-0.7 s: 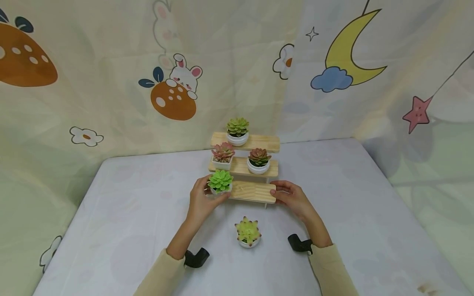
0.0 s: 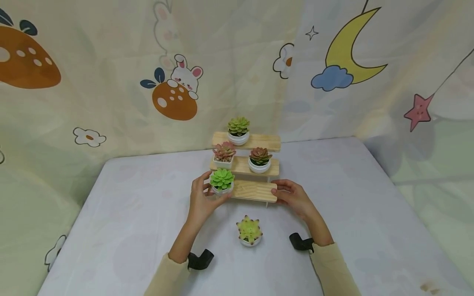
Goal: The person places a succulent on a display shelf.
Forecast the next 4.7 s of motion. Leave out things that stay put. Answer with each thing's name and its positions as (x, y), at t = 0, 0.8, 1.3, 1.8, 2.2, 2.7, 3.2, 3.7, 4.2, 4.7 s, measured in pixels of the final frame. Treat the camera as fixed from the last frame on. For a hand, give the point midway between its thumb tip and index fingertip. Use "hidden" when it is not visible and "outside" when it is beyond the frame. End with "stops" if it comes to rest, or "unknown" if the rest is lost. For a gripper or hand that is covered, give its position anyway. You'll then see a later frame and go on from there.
yellow-green succulent with dark tips in white pot: (250, 232) (250, 232) (250, 232) (249, 231) (249, 230) (250, 224) (254, 216) (256, 202) (260, 193) (262, 189)
left hand: (222, 184) (230, 212) (251, 229) (253, 233) (254, 231) (254, 226) (259, 216) (260, 202) (265, 193) (266, 189)

